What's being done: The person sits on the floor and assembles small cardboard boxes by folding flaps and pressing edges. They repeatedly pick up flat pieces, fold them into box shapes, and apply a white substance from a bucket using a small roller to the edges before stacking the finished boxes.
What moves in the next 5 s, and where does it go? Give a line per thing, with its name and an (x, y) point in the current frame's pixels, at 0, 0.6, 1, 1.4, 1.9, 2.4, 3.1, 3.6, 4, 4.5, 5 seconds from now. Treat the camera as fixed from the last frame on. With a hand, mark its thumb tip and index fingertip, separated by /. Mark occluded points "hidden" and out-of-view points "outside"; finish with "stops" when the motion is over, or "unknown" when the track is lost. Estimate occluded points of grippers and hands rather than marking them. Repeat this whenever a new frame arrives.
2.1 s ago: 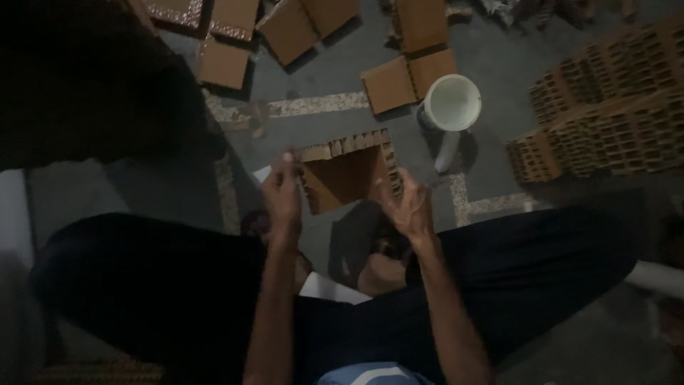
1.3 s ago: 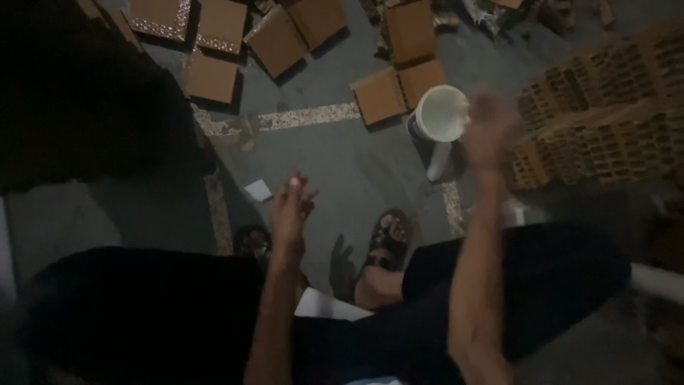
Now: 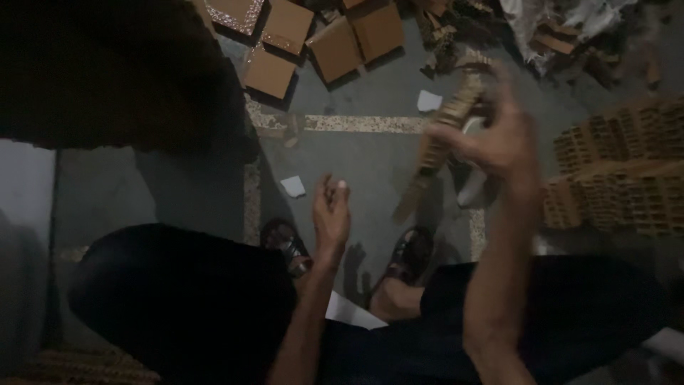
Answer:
three-panel honeycomb cardboard corner piece: (447, 139) (365, 195) (360, 196) (354, 194) (360, 191) (364, 202) (363, 210) (372, 213) stops
left hand: (342, 184)/(329, 173) (352, 230)/(332, 218) (354, 233)/(335, 217) (349, 226)/(320, 209) (343, 167)/(339, 151) (354, 188)/(369, 176) (377, 194)/(376, 179) (375, 196)/(366, 180) stops
right hand: (433, 138)/(495, 65) (395, 205)/(423, 185) (390, 211)/(403, 190) (372, 214)/(388, 196) (374, 212)/(388, 198) (377, 212)/(392, 194) (379, 202)/(388, 183) (441, 216)/(452, 210) (437, 238)/(444, 242) (436, 234)/(443, 243) (442, 224)/(446, 226)

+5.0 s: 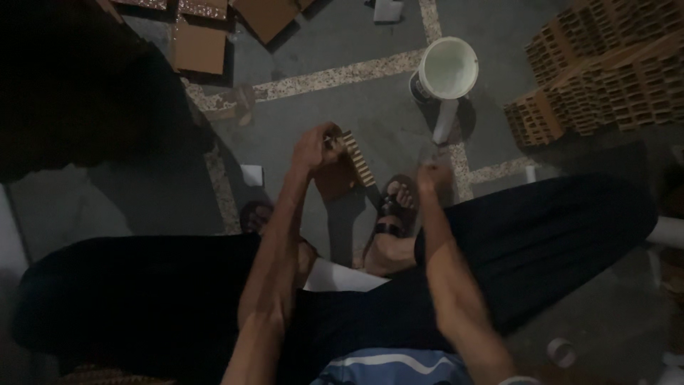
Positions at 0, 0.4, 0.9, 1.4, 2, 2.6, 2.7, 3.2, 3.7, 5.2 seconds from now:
three-panel honeycomb cardboard corner piece: (342, 169) (343, 167) (340, 169) (331, 165) (342, 163) (347, 156) (346, 161) (314, 107) (340, 146) (350, 158)
left hand: (341, 147)/(336, 133) (340, 145)/(332, 119) (331, 141)/(331, 133) (300, 168)/(299, 145) (335, 150)/(298, 118) (348, 141)/(309, 108) (345, 142)/(310, 109) (339, 137)/(328, 131) (301, 133)/(318, 132) (335, 144)/(326, 129)
right hand: (425, 164)/(429, 165) (375, 136)/(373, 135) (377, 130)/(372, 127) (351, 166)/(346, 125) (349, 164)/(349, 134) (362, 183)/(363, 163) (362, 178)/(362, 166) (345, 156)/(344, 136) (479, 113)/(438, 64) (460, 141)/(424, 74)

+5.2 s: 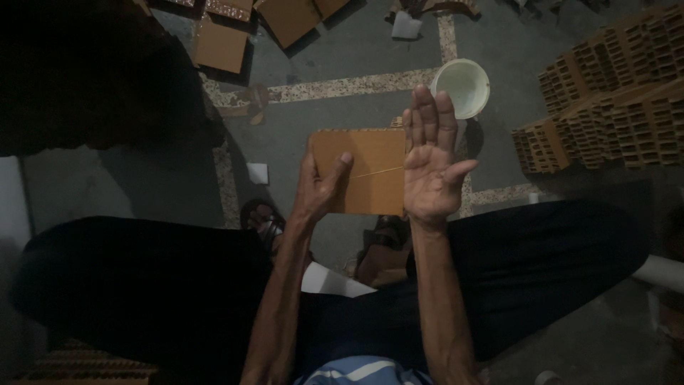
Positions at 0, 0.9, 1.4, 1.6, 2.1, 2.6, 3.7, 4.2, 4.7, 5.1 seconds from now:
three-panel honeycomb cardboard corner piece: (361, 171) (348, 164) (344, 156) (345, 157) (365, 173) (361, 171) (352, 156) (358, 171) (360, 167) (360, 152)
thin yellow rubber band: (376, 172) (360, 163) (358, 173) (359, 172) (378, 179) (376, 175) (363, 176) (363, 189) (367, 186) (363, 169)
left hand: (348, 156)/(340, 141) (328, 149)/(334, 139) (314, 144)/(319, 133) (313, 145)/(319, 136) (343, 157)/(345, 143) (343, 157)/(345, 147) (315, 145)/(321, 132) (321, 155)/(333, 143) (318, 154)/(337, 144) (304, 147)/(326, 137)
right hand: (473, 164)/(442, 96) (346, 235)/(393, 124) (354, 263)/(384, 172) (373, 255)/(386, 192) (400, 228)/(439, 142) (397, 200)/(438, 120) (418, 229)/(431, 165) (392, 201)/(409, 132) (440, 160)/(427, 117) (400, 247)/(425, 191)

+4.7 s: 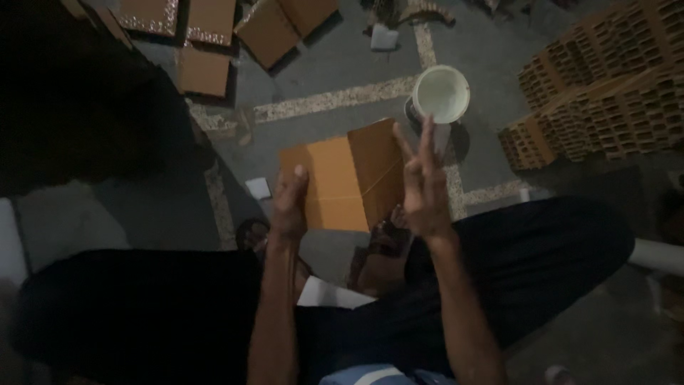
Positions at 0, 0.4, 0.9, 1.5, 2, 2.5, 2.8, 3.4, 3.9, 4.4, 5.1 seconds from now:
three-panel honeycomb cardboard corner piece: (344, 178) (343, 162) (341, 166) (334, 151) (347, 137) hidden hidden hidden hidden hidden hidden
three-panel honeycomb cardboard corner piece: (200, 30) (200, 30) (200, 30) (200, 30) (200, 30) (200, 30) (196, 20) (230, 12) (279, 83) (271, 79) (306, 99)
thin yellow rubber band: (353, 196) (347, 179) (354, 188) (345, 156) hidden hidden hidden hidden hidden hidden hidden
left hand: (301, 169)/(320, 157) (287, 162)/(309, 150) (290, 168)/(311, 155) (300, 163)/(299, 148) (318, 160)/(330, 168) (234, 88)/(183, 80) (229, 86)/(180, 58) (262, 39)/outside (249, 108)/(250, 22) (228, 101)/(230, 32) (139, 50)/(148, 33)
right hand: (418, 166)/(403, 125) (385, 255)/(403, 198) (414, 205)/(438, 160) (346, 227)/(397, 176) (378, 156)/(385, 160) (498, 107)/(502, 114) (524, 111)/(526, 100) (359, 117)/(336, 124) (363, 106)/(332, 105) (344, 104)/(332, 103) (356, 145)/(353, 144)

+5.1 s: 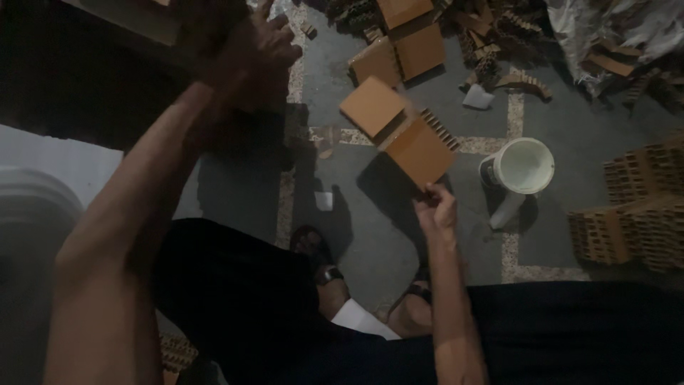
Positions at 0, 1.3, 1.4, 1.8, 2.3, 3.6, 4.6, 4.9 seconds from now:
three-panel honeycomb cardboard corner piece: (404, 133) (389, 183) (391, 184) (373, 192) (375, 174) (389, 184) (399, 196) (402, 198)
left hand: (279, 58)/(291, 47) (261, 48)/(273, 34) (271, 58)/(284, 44) (327, 136)/(313, 134) (367, 209)/(346, 194) (373, 164)/(382, 160) (406, 180)/(406, 164) (406, 178)/(404, 163)
right hand: (432, 186)/(430, 184) (402, 219)/(404, 221) (405, 216)/(403, 217) (389, 219)/(392, 235) (405, 201)/(432, 185) (397, 197)/(422, 176) (404, 199)/(416, 186) (489, 246)/(480, 248)

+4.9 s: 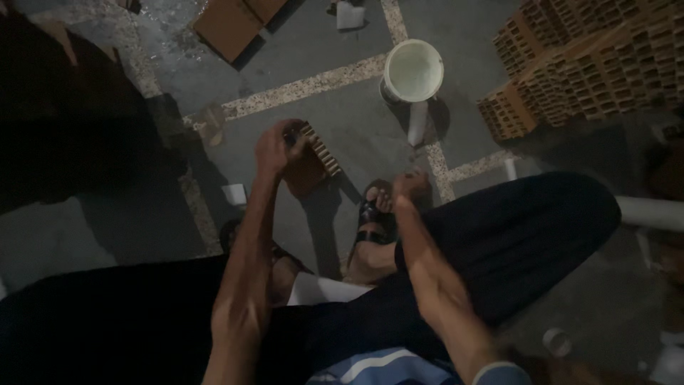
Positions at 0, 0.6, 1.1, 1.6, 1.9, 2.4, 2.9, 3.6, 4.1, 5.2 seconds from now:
three-panel honeycomb cardboard corner piece: (310, 160) (306, 153) (316, 155) (315, 155) (313, 167) (306, 166) (303, 168) (319, 162) (296, 144) (311, 156)
left hand: (307, 138)/(299, 123) (304, 131)/(296, 116) (318, 138)/(312, 127) (310, 141)/(306, 127) (307, 134)/(296, 104) (268, 154)/(277, 134) (268, 174)/(259, 160) (318, 148)/(273, 117) (347, 172)/(330, 148) (280, 143)/(290, 136)
right hand: (415, 169)/(408, 173) (410, 156)/(404, 162) (410, 163)/(404, 171) (362, 130)/(359, 136) (341, 133)/(339, 136) (338, 135)/(344, 141) (325, 170)/(321, 133) (342, 197)/(346, 179) (322, 171)/(327, 152) (397, 111)/(353, 55)

